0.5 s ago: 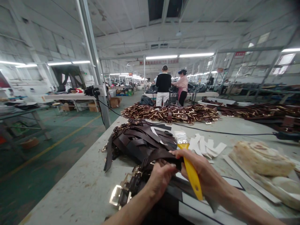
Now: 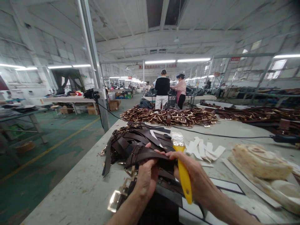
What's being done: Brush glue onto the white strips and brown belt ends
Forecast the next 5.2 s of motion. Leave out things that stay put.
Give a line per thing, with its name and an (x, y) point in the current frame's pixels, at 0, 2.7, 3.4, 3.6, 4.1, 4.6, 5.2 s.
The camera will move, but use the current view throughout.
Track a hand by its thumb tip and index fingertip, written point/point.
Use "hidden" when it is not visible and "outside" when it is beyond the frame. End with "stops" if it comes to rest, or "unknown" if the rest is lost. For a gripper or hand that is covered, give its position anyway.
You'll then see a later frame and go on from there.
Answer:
yellow-handled glue brush: (182, 167) (224, 179) (208, 177) (196, 180) (174, 177) (185, 184) (225, 190)
brown leather belt with gold buckle: (159, 156) (196, 171) (186, 175) (175, 184) (155, 186) (163, 193) (199, 217)
left hand: (159, 156)/(153, 144) (188, 178)/(199, 161) (195, 197)/(188, 159) (174, 162)/(180, 164) (160, 153)/(162, 159) (171, 155)/(168, 163) (178, 153)/(172, 160)
right hand: (178, 168)/(169, 161) (215, 176)/(200, 167) (202, 173)/(189, 165) (188, 174)/(173, 162) (171, 173)/(158, 154) (183, 176)/(169, 157) (211, 191)/(199, 164)

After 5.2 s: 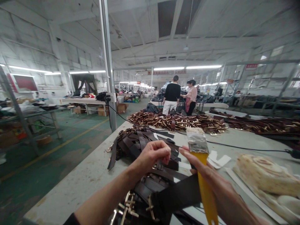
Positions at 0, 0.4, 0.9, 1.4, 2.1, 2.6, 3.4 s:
yellow-handled glue brush: (203, 176) (195, 164) (179, 162) (176, 149) (195, 147) (195, 146) (211, 154)
brown leather belt with gold buckle: (180, 194) (181, 179) (166, 180) (162, 165) (179, 160) (185, 160) (188, 157)
left hand: (171, 147)/(166, 153) (170, 143)/(169, 152) (173, 147)/(172, 153) (127, 138)/(122, 151) (162, 150)/(161, 155) (149, 147)/(150, 143) (176, 166)/(172, 147)
right hand: (195, 179)/(185, 155) (186, 167)/(181, 147) (173, 167)/(165, 147) (174, 152)/(162, 134) (198, 150)/(184, 135) (195, 149)/(184, 137) (210, 158)/(198, 144)

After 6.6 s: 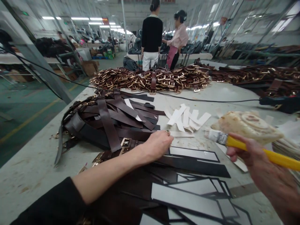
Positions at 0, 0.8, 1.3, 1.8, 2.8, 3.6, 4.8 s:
yellow-handled glue brush: (251, 149) (171, 125) (196, 123) (208, 129) (268, 161) (213, 174) (240, 173)
short white strip: (181, 134) (166, 132) (169, 132) (179, 134) (213, 144) (184, 157) (195, 159)
left hand: (168, 144)/(168, 145) (154, 139)/(156, 140) (155, 140)/(154, 140) (163, 132)/(164, 133) (192, 148)/(201, 142) (169, 173)/(170, 176) (170, 173)/(178, 171)
right hand: (247, 140)/(229, 135) (165, 124)/(165, 127) (187, 125)/(193, 131) unknown

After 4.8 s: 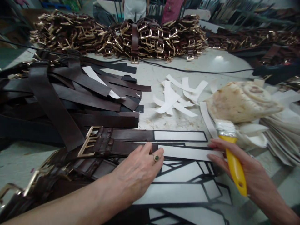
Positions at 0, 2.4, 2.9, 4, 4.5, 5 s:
yellow-handled glue brush: (232, 157) hidden hidden (262, 119) (185, 103) (195, 100)
brown leather belt with gold buckle: hidden (65, 64) hidden (160, 156) stops
short white strip: (185, 153) outside outside hidden hidden hidden
short white strip: hidden hidden hidden (170, 106) (166, 114) (167, 113)
left hand: (152, 167)/(162, 160) (39, 84)/(60, 87) unknown

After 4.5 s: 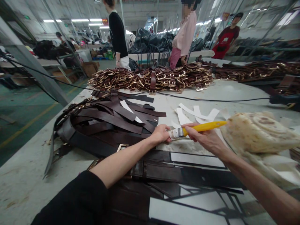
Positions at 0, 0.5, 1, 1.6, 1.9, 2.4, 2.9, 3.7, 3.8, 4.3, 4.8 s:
yellow-handled glue brush: (197, 129) (207, 126) (229, 134) outside (232, 177) (215, 174) (211, 175) (248, 170) (250, 171) (260, 178) (265, 185)
short white strip: (182, 137) (183, 137) (183, 126) (244, 144) (210, 179) (198, 174) (197, 174) (209, 174) (210, 174) (218, 172) (218, 172)
left hand: (169, 138)/(172, 131) (168, 139)/(171, 131) (160, 129)/(165, 126) (195, 171)/(198, 163) (179, 182)/(180, 189) (175, 180)/(180, 186) (177, 182)/(184, 185) unknown
right hand: (186, 128)/(183, 130) (196, 129)/(192, 130) unknown

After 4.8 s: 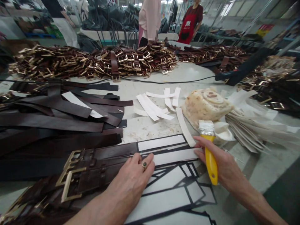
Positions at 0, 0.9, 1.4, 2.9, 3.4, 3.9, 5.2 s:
yellow-handled glue brush: (210, 152) (200, 147) (219, 156) (208, 161) outside (185, 215) (104, 143)
short white strip: (174, 157) (173, 155) (175, 156) (172, 159) (153, 169) stops
long curved white strip: (184, 128) (184, 128) (186, 128) (188, 135) (188, 135) (188, 135) hidden
left hand: (141, 177)/(154, 167) (141, 177)/(153, 167) (139, 178)/(153, 168) (139, 176)/(148, 177) unknown
right hand: (198, 151)/(194, 141) (193, 149)/(185, 137) (212, 157)/(198, 145) (202, 165)/(195, 155) outside (172, 224)/(166, 201) (82, 158)/(98, 139)

